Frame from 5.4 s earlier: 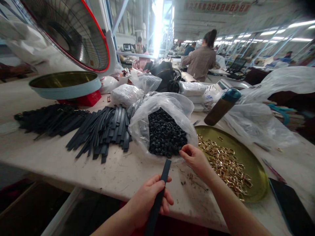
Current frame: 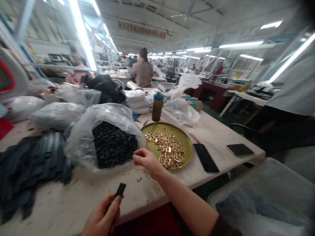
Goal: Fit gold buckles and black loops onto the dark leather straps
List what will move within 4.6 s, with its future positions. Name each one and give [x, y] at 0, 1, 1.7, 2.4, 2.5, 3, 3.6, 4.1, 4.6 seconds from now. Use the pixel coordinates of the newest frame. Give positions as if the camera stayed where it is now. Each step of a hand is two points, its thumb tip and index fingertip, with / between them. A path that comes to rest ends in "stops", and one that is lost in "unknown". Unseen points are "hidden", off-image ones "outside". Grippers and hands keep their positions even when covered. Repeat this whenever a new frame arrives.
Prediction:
dark leather strap: [118, 195] [118, 220] [119, 222] outside outside [129, 229] [128, 225] [120, 214] [109, 209]
gold buckle: hidden hidden [125, 213] [141, 219] [142, 226] [142, 210] [141, 208] [137, 195] [135, 184]
small black loop: [134, 155] [128, 203] [128, 214] outside outside [131, 226] [130, 223] [124, 212] [124, 195]
left hand: [122, 197]/[122, 202] [122, 218]/[128, 222] [128, 214]/[126, 206] outside/[134, 233] outside/[137, 233] outside/[138, 216] [131, 231]/outside [123, 216]/[122, 226] [68, 173]/[60, 176]
right hand: [132, 156]/[132, 155] [129, 206]/[131, 200] [130, 207]/[128, 210] [131, 228]/[132, 222] [132, 233]/[131, 233] [135, 214]/[135, 215] [135, 212]/[133, 212] [126, 206]/[124, 205] [132, 187]/[131, 182]

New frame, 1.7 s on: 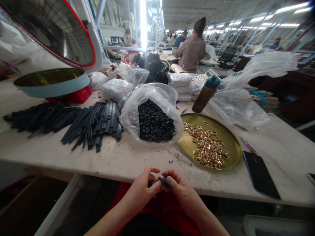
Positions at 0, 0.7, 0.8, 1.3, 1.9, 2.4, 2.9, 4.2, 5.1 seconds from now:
dark leather strap: [157, 183] [159, 200] [161, 203] [162, 192] [161, 189] [156, 177] [145, 170] [144, 168] [144, 168]
dark leather strap: hidden hidden hidden hidden hidden hidden hidden [152, 168] [157, 179]
gold buckle: [160, 179] [174, 190] [173, 196] [173, 184] [172, 182] [169, 170] [167, 161] hidden [166, 161]
small black loop: [164, 181] [164, 197] [163, 202] [164, 191] [163, 188] [159, 177] [158, 165] hidden [159, 163]
left hand: [164, 181]/[160, 174] [163, 209]/[168, 197] [165, 212]/[170, 199] [163, 200]/[170, 187] [163, 194]/[161, 205] [158, 180]/[155, 186] [121, 133]/[116, 133] [154, 171]/[156, 177] [159, 181]/[158, 190]
right hand: [168, 177]/[163, 178] [166, 193]/[166, 188] [165, 196]/[163, 195] [167, 184]/[166, 184] [168, 182]/[165, 182] [161, 175]/[158, 173] [165, 163]/[164, 158] [157, 165]/[154, 160] [162, 177]/[156, 169]

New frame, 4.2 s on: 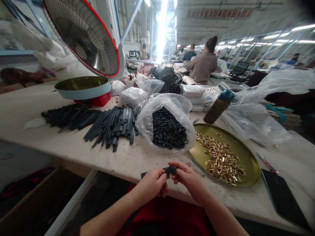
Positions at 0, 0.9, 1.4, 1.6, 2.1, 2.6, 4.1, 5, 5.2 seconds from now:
dark leather strap: [166, 172] [172, 182] [174, 178] [169, 171] [172, 178] [166, 175] [173, 189] [171, 178] [166, 168]
gold buckle: hidden hidden hidden hidden hidden [176, 173] [171, 190] hidden hidden
left hand: [169, 174]/[170, 181] [174, 185]/[173, 194] [172, 183]/[172, 172] [171, 174]/[171, 179] [175, 179]/[174, 187] [176, 174]/[174, 177] [172, 192]/[171, 201] [173, 182]/[171, 175] [170, 170]/[171, 173]
right hand: [172, 169]/[168, 165] [176, 181]/[171, 173] [174, 178]/[170, 175] [181, 171]/[178, 169] [209, 148]/[206, 149] [175, 179]/[176, 174] [172, 190]/[171, 187] [182, 166]/[179, 175] [181, 143]/[181, 142]

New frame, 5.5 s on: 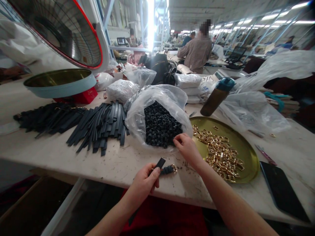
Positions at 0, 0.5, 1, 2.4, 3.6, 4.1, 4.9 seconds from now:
dark leather strap: [156, 170] [153, 176] [160, 177] [161, 212] [169, 201] [165, 189] [156, 168]
gold buckle: hidden hidden hidden [175, 201] [184, 197] hidden hidden
small black loop: hidden hidden [168, 168] [168, 212] [171, 199] [166, 186] [159, 165]
left hand: [161, 168]/[161, 174] [157, 176]/[158, 180] [164, 176]/[164, 185] [171, 220]/[167, 217] [168, 201]/[173, 190] [161, 191]/[160, 203] [148, 159]/[152, 159]
right hand: [174, 141]/[173, 143] [170, 147]/[169, 146] [169, 170]/[171, 169] [175, 213]/[176, 214] [174, 198]/[171, 197] [170, 181]/[166, 183] [164, 163]/[162, 159]

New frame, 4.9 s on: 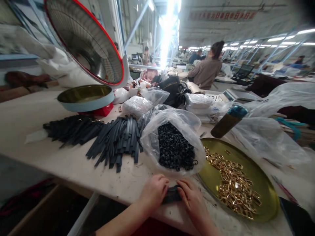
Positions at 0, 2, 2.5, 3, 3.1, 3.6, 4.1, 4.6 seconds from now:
dark leather strap: [170, 191] [163, 185] stops
dark leather strap: hidden hidden [194, 230] outside outside [203, 230] [208, 234] outside
right hand: [180, 188]/[176, 182] [289, 210]/outside [298, 215]/outside [239, 192]/[240, 189] [241, 192]/[242, 189] [246, 193]/[243, 191] [310, 232]/outside outside

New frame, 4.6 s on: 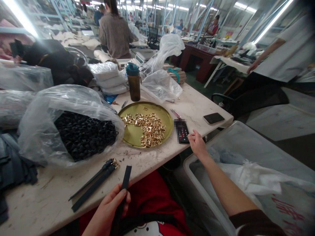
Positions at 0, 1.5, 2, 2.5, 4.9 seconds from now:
right hand: [190, 136]/[192, 130] [187, 139]/[186, 128] [189, 134]/[189, 123] [185, 135]/[185, 123] [152, 137]/[154, 135]

